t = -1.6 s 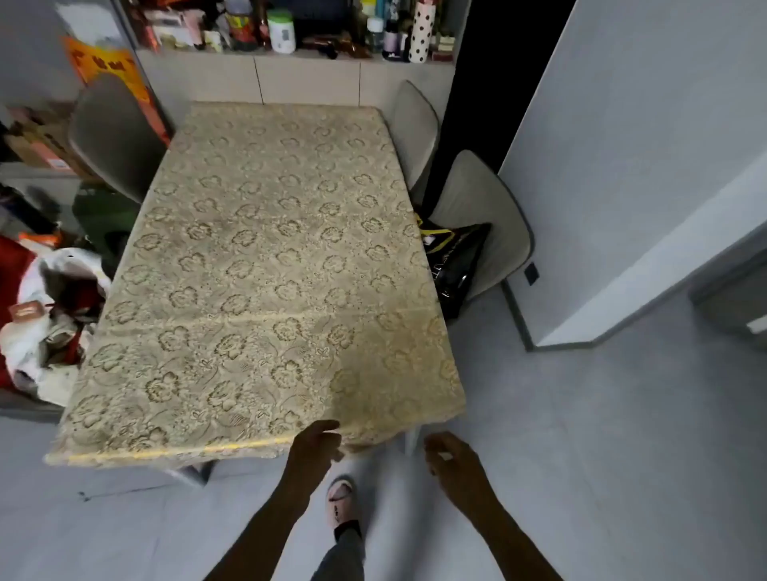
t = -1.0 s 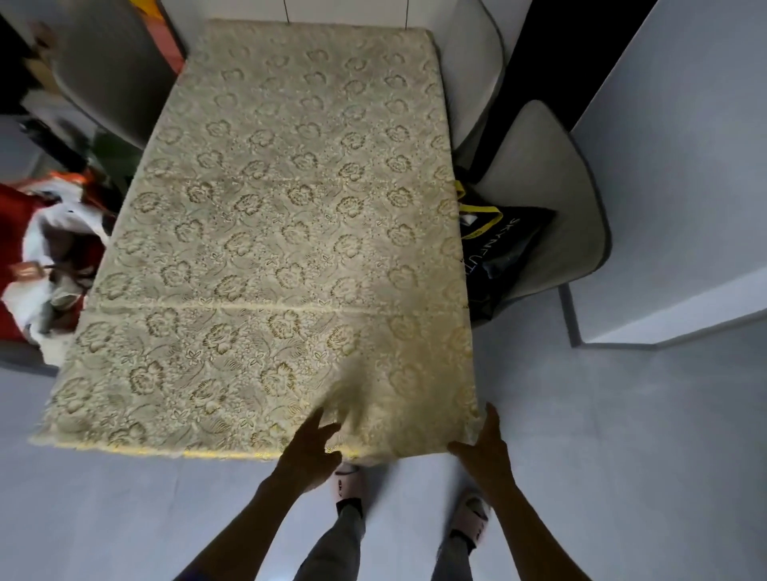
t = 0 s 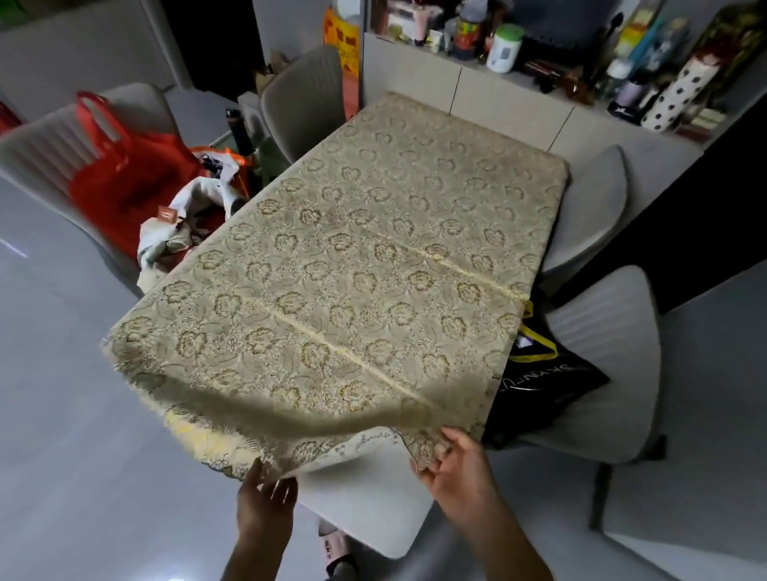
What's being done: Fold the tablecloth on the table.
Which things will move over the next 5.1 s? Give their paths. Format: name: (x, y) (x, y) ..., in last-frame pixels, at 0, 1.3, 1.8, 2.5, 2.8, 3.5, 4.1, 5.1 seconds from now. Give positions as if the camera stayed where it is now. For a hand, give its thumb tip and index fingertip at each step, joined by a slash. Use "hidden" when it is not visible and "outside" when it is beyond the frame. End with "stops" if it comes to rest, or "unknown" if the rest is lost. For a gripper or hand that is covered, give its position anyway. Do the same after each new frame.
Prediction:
beige and gold floral lace tablecloth: (360, 276) (417, 239) (366, 290) (303, 371) (286, 359) (324, 299) (324, 299) (338, 281)
left hand: (270, 468)/(273, 460) (340, 374)/(339, 359) (260, 392)/(273, 360) (172, 490)/(193, 488) (158, 475)/(178, 470) (220, 367)/(242, 336) (229, 331)/(244, 300) (266, 304)/(269, 300)
right hand: (436, 431)/(426, 434) (412, 400)/(409, 373) (340, 469)/(344, 467) outside/(280, 580) (204, 559)/(243, 506) (281, 420)/(329, 408) (332, 367)/(355, 341) (361, 379)/(377, 355)

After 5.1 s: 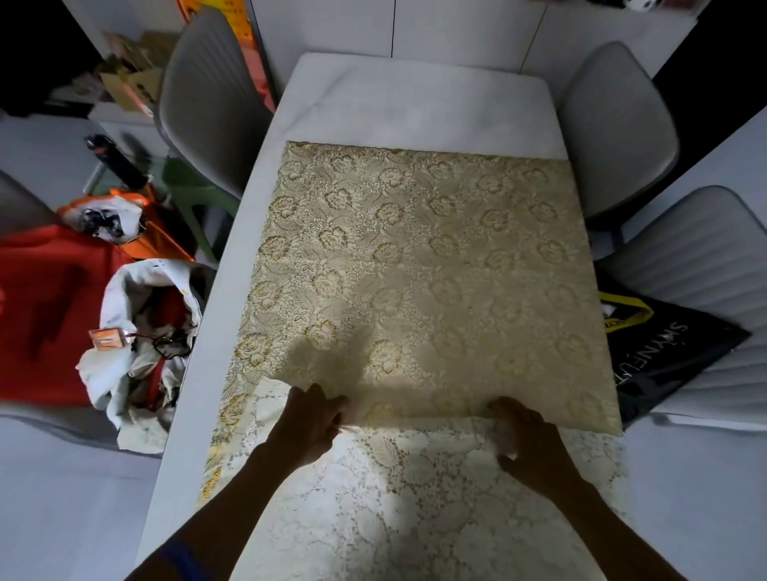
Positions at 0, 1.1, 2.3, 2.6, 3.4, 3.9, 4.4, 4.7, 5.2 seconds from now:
beige and gold floral lace tablecloth: (419, 353) (412, 351) (412, 351) (412, 351) (427, 336) (425, 339) (425, 339) (427, 383) outside
left hand: (338, 423)/(338, 415) (278, 492)/(244, 441) (389, 411)/(394, 377) (429, 367)/(428, 330) (385, 329)/(384, 303) (303, 451)/(267, 419) (236, 497)/(220, 515) outside unknown
right hand: (497, 456)/(493, 413) (423, 506)/(442, 446) (508, 448)/(514, 420) (589, 411)/(588, 380) (611, 356)/(624, 350) (453, 443)/(454, 403) outside/(352, 512) outside unknown

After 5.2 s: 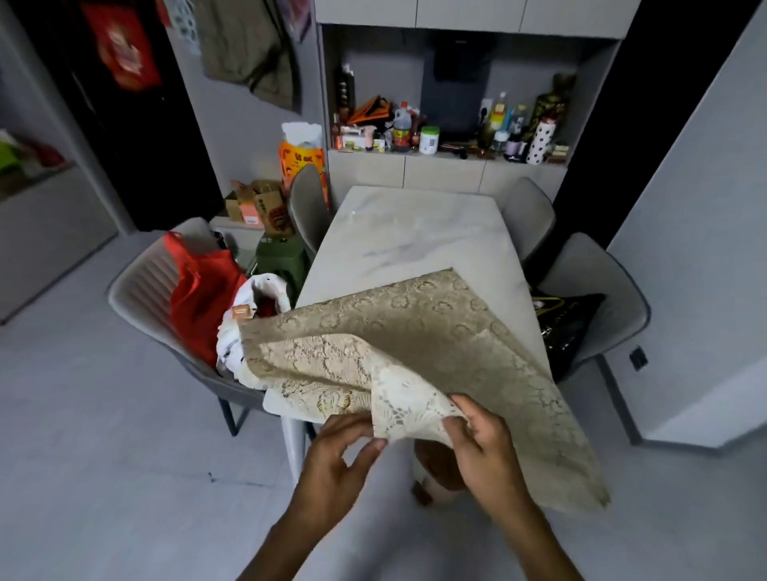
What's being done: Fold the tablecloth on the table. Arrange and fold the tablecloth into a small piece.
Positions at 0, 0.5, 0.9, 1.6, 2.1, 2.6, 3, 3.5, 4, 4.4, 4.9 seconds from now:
beige and gold floral lace tablecloth: (419, 365) (312, 515) outside outside outside outside outside outside outside outside outside
left hand: (388, 442)/(386, 440) outside outside outside outside outside outside outside outside outside outside
right hand: (448, 418)/(437, 414) outside outside outside unknown

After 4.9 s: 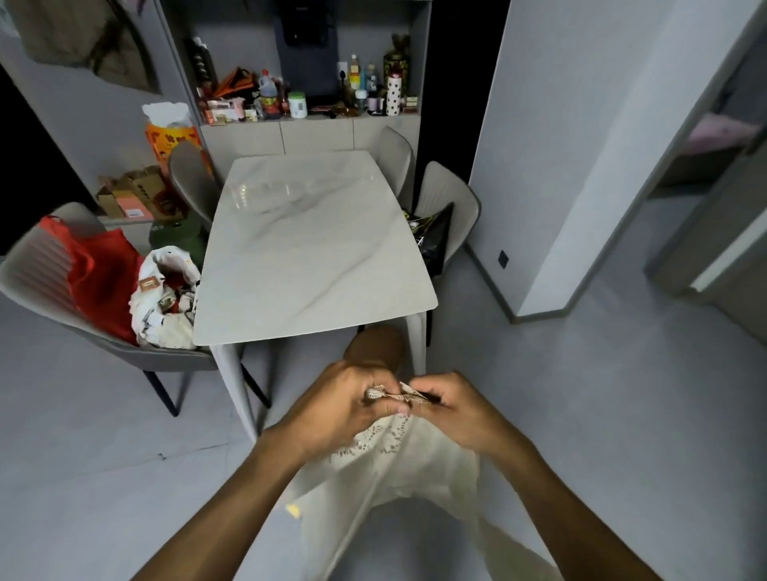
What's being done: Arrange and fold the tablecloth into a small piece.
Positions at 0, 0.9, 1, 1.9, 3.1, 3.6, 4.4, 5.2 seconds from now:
beige and gold floral lace tablecloth: (389, 479) (359, 394) (355, 378) (371, 415) (370, 358) (358, 362) (342, 376) (322, 320)
left hand: (412, 409)/(402, 395) (308, 359)/(314, 357) (317, 348)/(326, 337) (403, 359)/(414, 359) (408, 304)/(404, 296) (365, 274)/(363, 270) (340, 282)/(340, 279) (317, 222)/(315, 216)
right hand: (398, 401)/(428, 413) (428, 351)/(421, 353) (440, 348)/(433, 346) (428, 360)/(415, 357) (416, 364)/(429, 338) (397, 380)/(420, 362) (398, 364)/(404, 365) (342, 453)/(358, 408)

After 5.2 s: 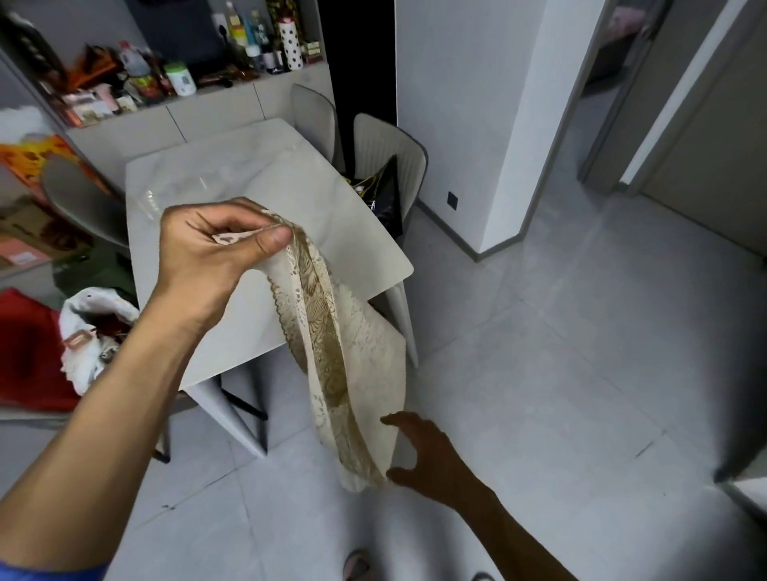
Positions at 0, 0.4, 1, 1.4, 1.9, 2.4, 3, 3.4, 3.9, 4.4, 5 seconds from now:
beige and gold floral lace tablecloth: (342, 359) (341, 330) (379, 320) (374, 286) (376, 279) (349, 291) (333, 336) (349, 345) (388, 345) (368, 380) (368, 373)
left hand: (294, 236)/(290, 230) (320, 134)/(306, 140) (340, 151)/(329, 154) (352, 132)/(341, 131) (341, 69)/(330, 55) (289, 20)/(279, 10) (176, 164)/(166, 168) (201, 242)/(191, 237) (187, 299)/(175, 299) (179, 302)/(160, 310) (183, 331)/(177, 335)
right hand: (385, 471)/(385, 416) (327, 512)/(310, 469) (332, 438)/(345, 364) (398, 371)/(418, 311) (407, 378)/(420, 337) (406, 368)/(410, 354) (491, 355)/(489, 364) (552, 384)/(545, 373) (574, 325)/(575, 315) (558, 309)/(558, 311) (551, 323)/(564, 322)

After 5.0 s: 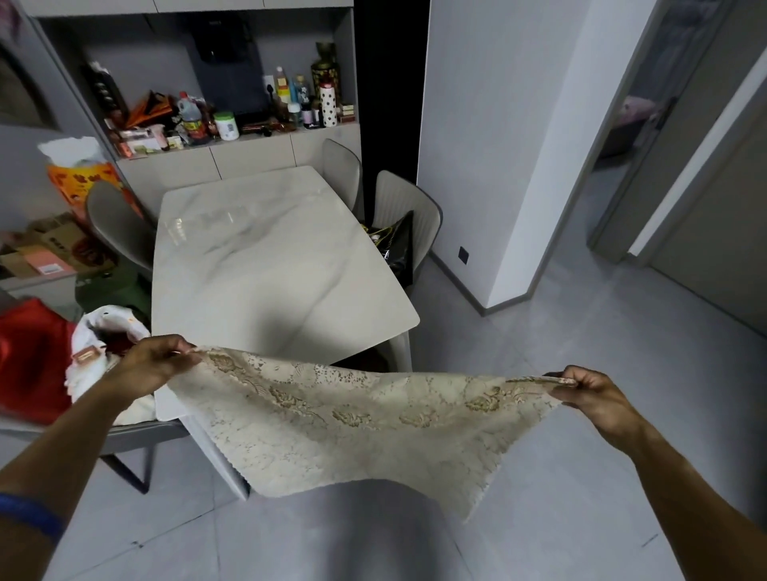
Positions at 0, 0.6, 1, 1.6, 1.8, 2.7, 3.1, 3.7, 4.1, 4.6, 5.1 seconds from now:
beige and gold floral lace tablecloth: (366, 425) (379, 435) (389, 452) (396, 502) (401, 503) (394, 497) (387, 453) (396, 390) (402, 383) (390, 397) (390, 410)
left hand: (195, 363)/(189, 367) (233, 388)/(230, 382) (329, 359)/(324, 356) (398, 459)/(397, 453) (383, 456)/(382, 456) (370, 435)/(378, 434) (331, 380)/(342, 379) (292, 345)/(306, 342) (306, 338)/(312, 336) (301, 326)/(307, 324) (295, 358)/(299, 353)
right hand: (550, 394)/(562, 394) (522, 389)/(537, 385) (475, 380)/(492, 390) (396, 448)/(383, 448) (434, 459)/(429, 442) (381, 464)/(386, 455) (435, 469)/(438, 455) (477, 356)/(476, 349) (487, 345)/(483, 337) (486, 332)/(484, 325) (491, 353)/(487, 345)

